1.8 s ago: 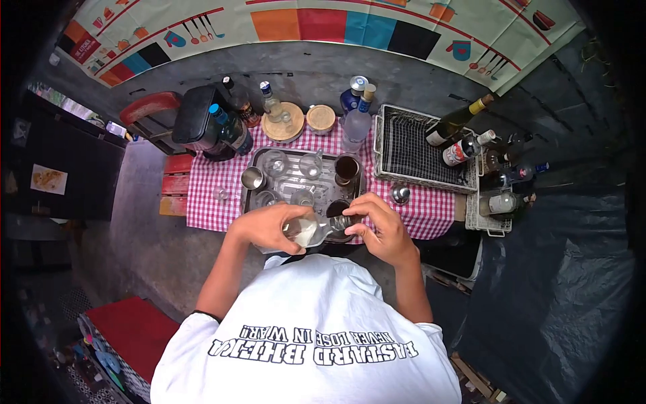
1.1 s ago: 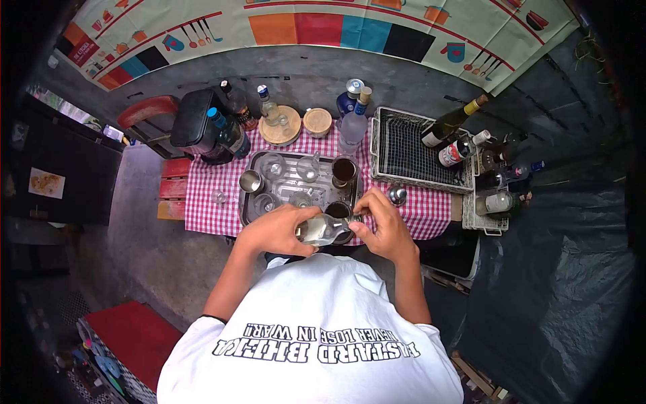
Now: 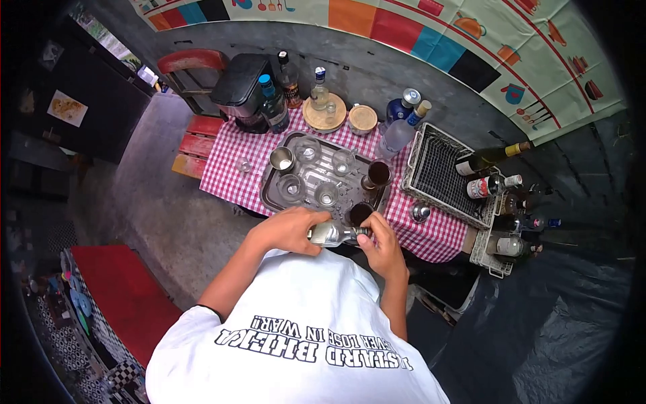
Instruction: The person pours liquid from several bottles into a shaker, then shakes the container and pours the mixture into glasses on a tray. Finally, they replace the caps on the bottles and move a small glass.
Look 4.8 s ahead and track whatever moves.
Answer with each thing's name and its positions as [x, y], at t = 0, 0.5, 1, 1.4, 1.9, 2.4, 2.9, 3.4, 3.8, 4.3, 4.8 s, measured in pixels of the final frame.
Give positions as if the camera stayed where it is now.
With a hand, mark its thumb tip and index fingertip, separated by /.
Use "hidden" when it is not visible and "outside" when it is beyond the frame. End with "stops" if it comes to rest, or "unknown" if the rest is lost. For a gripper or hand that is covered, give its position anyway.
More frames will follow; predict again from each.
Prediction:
small clear glass bottle with dark cap: [334, 234] [296, 202] [261, 170] [239, 167] [236, 168] [328, 79] [338, 86] [335, 90] stops
left hand: [316, 251]/[325, 226] [278, 220]/[292, 193] [250, 186]/[257, 160] [227, 182]/[239, 158] [228, 190]/[246, 158] [232, 152]/[230, 139] [233, 160]/[232, 153] [237, 162]/[233, 155] [239, 160]/[234, 158] [241, 168]/[239, 160] [246, 173]/[247, 156]
right hand: [354, 233]/[366, 233] [314, 201]/[331, 208] [278, 152]/[287, 168] [246, 148]/[256, 162] [219, 164]/[240, 156] [323, 72]/[339, 71] [340, 78]/[349, 76] [334, 84]/[343, 82] [334, 100]/[345, 92] [276, 174]/[280, 167] [271, 156]/[283, 146]

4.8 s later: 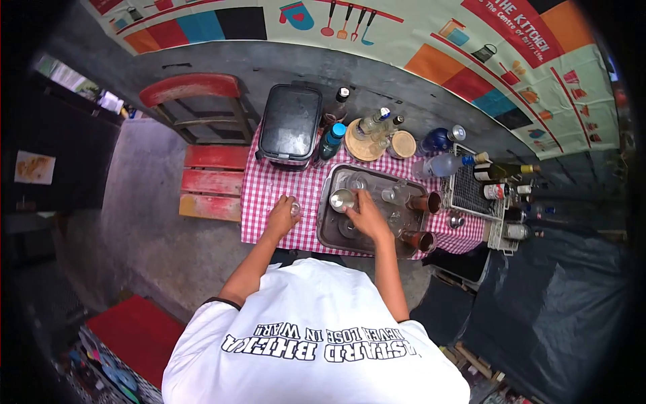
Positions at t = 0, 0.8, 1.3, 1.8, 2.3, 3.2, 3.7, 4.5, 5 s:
dark bottle with bright blue cap: [330, 143] [335, 145] [329, 169] [316, 197] [298, 217] [293, 222] [287, 222] [287, 223] hidden
small clear shot glass: [295, 208] [273, 189] stops
left hand: [298, 218]/[295, 200] [277, 198]/[267, 182] [242, 222]/[236, 202] [302, 223]/[318, 184] [290, 234]/[304, 210] [303, 230]/[303, 212] [302, 221]/[292, 211] [302, 213]/[280, 206] [302, 213]/[289, 204]
right hand: [345, 207]/[353, 193] [328, 137]/[338, 135] [336, 162]/[346, 161] [307, 182]/[325, 191] [287, 209]/[301, 213] [286, 237]/[292, 223] [290, 241]/[289, 225] [286, 235]/[284, 222] [281, 230]/[280, 221]

